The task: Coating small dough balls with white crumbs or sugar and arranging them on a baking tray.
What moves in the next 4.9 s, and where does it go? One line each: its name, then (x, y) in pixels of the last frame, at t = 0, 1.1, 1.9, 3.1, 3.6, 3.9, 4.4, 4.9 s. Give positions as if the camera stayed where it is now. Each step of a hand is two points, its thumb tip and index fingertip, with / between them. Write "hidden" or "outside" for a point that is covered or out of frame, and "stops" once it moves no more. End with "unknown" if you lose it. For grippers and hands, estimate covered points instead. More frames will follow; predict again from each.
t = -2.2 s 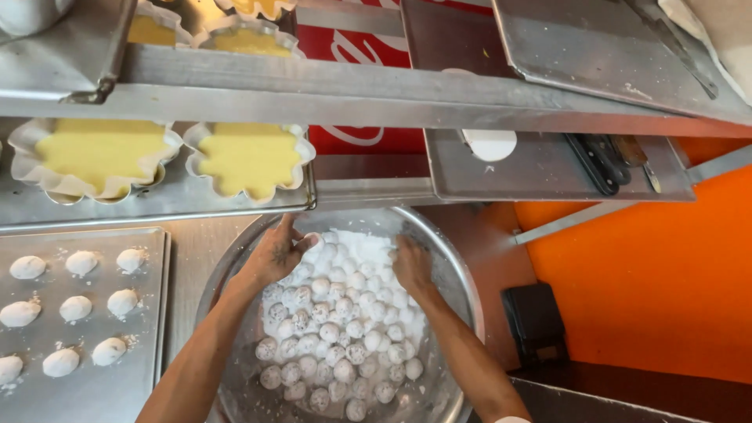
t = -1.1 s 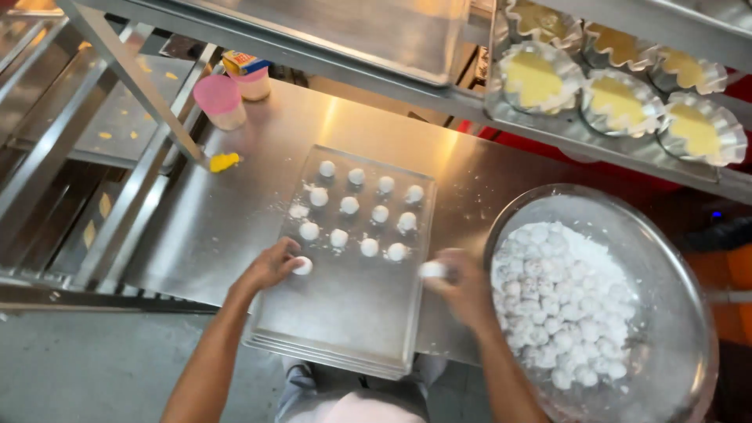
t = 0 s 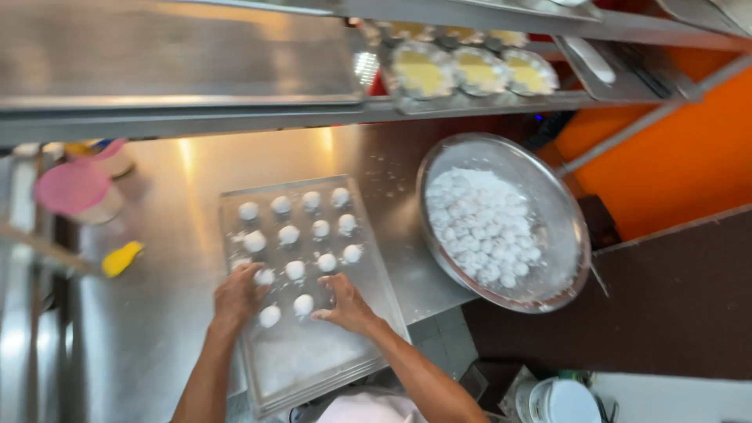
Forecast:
white coated dough ball: hidden hidden hidden hidden (429, 218) (333, 281) (336, 290) (335, 288)
white coated dough ball: hidden hidden hidden hidden (485, 218) (370, 271) (363, 281) (365, 280)
left hand: (265, 287)/(263, 267) (466, 174)/(459, 174) (472, 177)/(469, 177) (499, 193)/(484, 182) (433, 220)/(421, 200) (340, 285)/(330, 266) (339, 286)/(332, 281) (306, 308)/(307, 288)
right hand: (317, 317)/(321, 284) (498, 179)/(503, 176) (495, 183)/(497, 174) (505, 191)/(509, 179) (489, 225)/(494, 207) (370, 279)/(377, 258) (361, 293)/(369, 274) (360, 294)/(370, 272)

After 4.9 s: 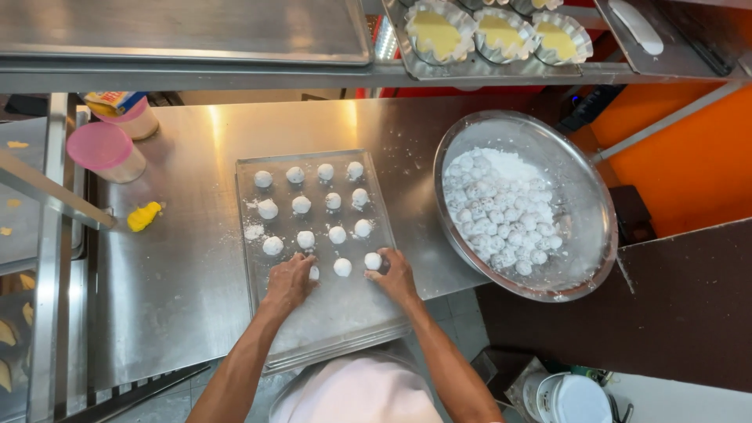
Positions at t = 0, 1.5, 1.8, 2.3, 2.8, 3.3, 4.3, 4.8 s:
white coated dough ball: hidden hidden hidden hidden hidden hidden (357, 261) (284, 308)
left hand: (313, 284)/(315, 265) (498, 178)/(501, 161) (501, 167)/(496, 158) (502, 176)/(499, 165) (501, 162)/(498, 155) (516, 178)/(512, 158) (370, 260)/(339, 262) (293, 317)/(275, 301)
right hand: (367, 275)/(379, 254) (526, 170)/(531, 158) (522, 166)/(521, 157) (520, 169)/(512, 163) (544, 179)/(538, 167) (537, 182)/(537, 173) (503, 173)/(505, 159) (378, 285)/(375, 262)

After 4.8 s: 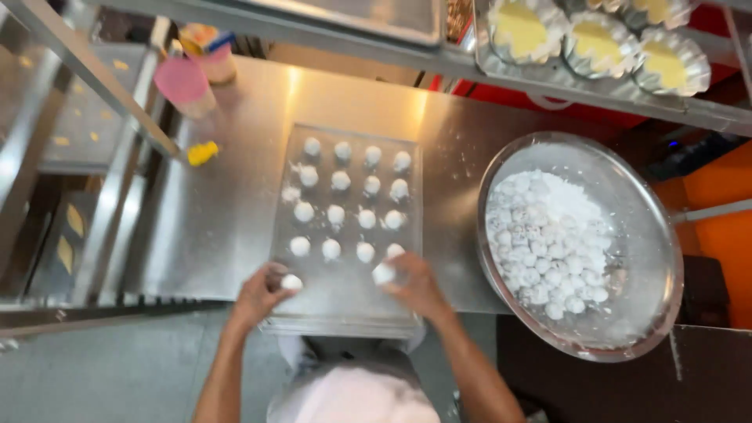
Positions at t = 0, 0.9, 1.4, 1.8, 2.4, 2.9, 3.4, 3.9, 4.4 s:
left hand: (295, 294)/(284, 274) (357, 268)/(346, 236) (539, 210)/(543, 201) (515, 219)/(513, 220) (553, 211)/(553, 202) (577, 195)/(568, 182) (550, 208)/(553, 202) (570, 205)/(559, 196) (559, 203)/(559, 189)
right hand: (384, 286)/(387, 263) (449, 250)/(465, 232) (562, 228)/(566, 215) (588, 209)/(582, 205) (583, 224)/(585, 216) (589, 214)/(592, 215) (578, 223)/(579, 212) (580, 202)/(582, 203) (575, 217)/(577, 210)

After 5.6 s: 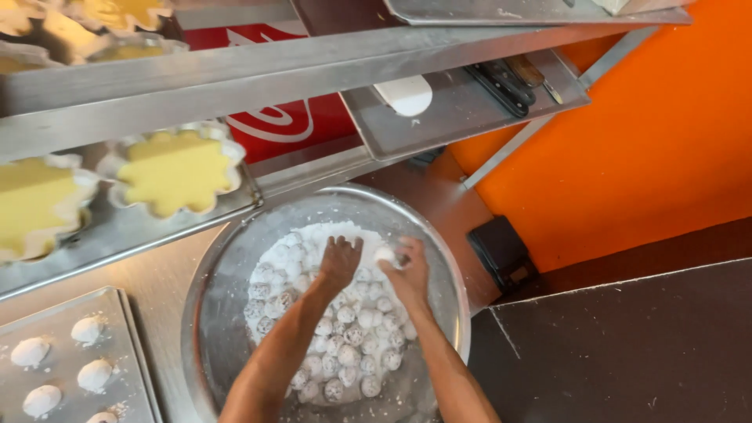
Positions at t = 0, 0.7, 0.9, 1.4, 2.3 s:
white coated dough ball: (384, 256) outside outside outside outside
left hand: (350, 264)/(358, 242) outside outside outside outside
right hand: (379, 262)/(399, 241) outside outside outside outside

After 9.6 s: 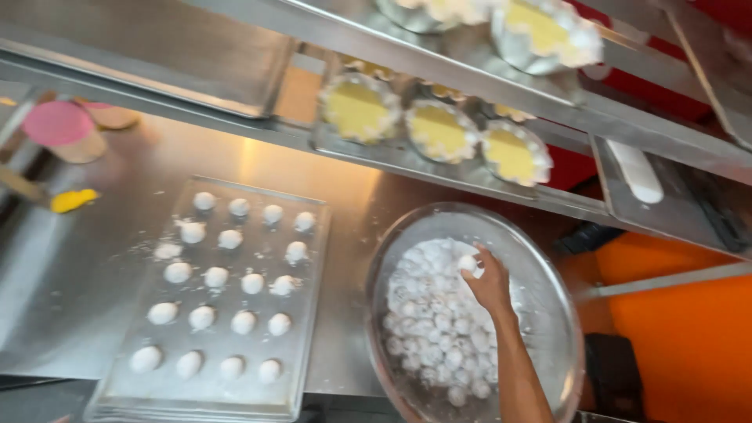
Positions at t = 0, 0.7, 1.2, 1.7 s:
white coated dough ball: (470, 266) (269, 248) stops
right hand: (462, 273)/(474, 248) (264, 253)/(268, 223) (283, 268)/(296, 258) (286, 295)/(275, 278)

